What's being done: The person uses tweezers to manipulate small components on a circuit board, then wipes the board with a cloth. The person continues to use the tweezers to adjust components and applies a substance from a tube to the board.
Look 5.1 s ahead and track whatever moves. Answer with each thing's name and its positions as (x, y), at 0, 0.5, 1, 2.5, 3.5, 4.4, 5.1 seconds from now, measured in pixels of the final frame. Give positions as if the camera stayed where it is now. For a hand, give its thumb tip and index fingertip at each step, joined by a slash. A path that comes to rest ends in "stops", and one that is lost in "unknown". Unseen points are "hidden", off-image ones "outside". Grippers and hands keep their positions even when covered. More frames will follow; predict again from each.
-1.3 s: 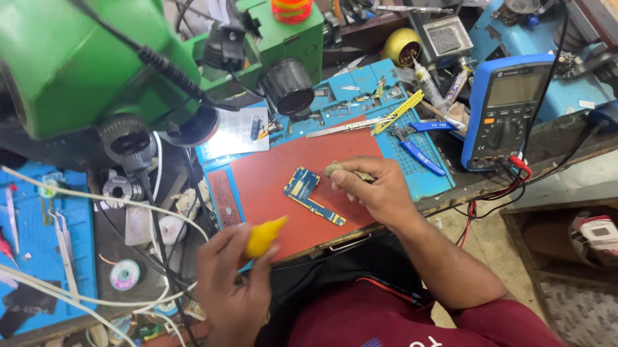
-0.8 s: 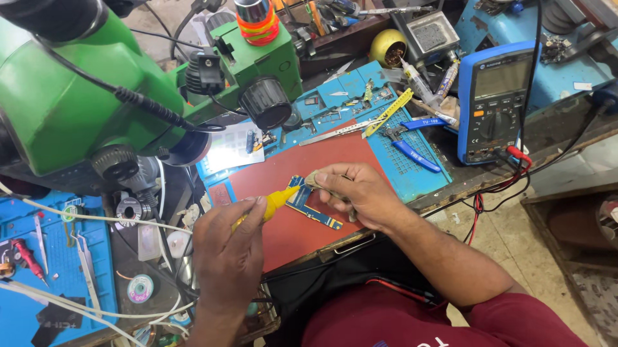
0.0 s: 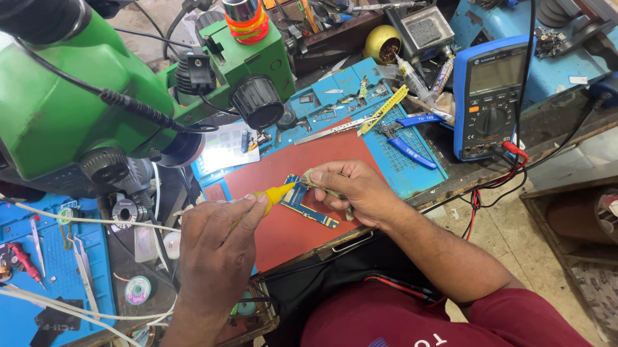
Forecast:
small grey cloth: (310, 177) (309, 177) (309, 177) (303, 168) (279, 188) (277, 191) (275, 180)
blue L-shaped circuit board: (301, 200) (301, 200) (301, 200) (301, 200) (289, 196) stops
left hand: (249, 219)/(264, 199) (250, 218)/(263, 202) (255, 223)/(247, 207) unknown
right hand: (318, 174)/(308, 180) (318, 174)/(307, 180) (316, 178)/(306, 180) (305, 178)/(300, 169) (291, 203)/(279, 195) (285, 202)/(276, 194) (292, 199)/(279, 193)

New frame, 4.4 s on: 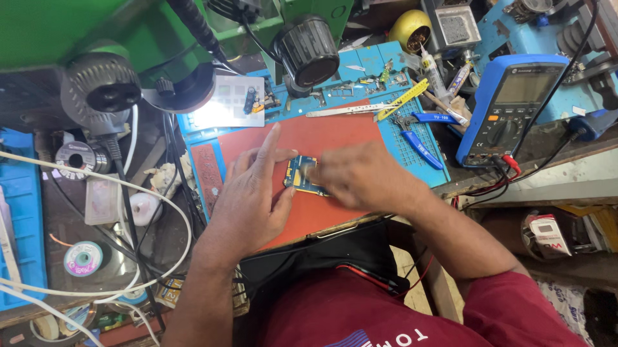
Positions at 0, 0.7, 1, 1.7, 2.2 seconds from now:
small grey cloth: (311, 172) (311, 159) (315, 161) (311, 164) (302, 162)
left hand: (291, 193)/(272, 123) (290, 189)/(270, 119) (295, 190)/(276, 122) (299, 188)/(275, 121) (295, 183)/(263, 114)
right hand: (319, 186)/(309, 175) (328, 183)/(313, 174) (326, 186)/(319, 177) (323, 181)/(315, 167) (319, 179)/(305, 161)

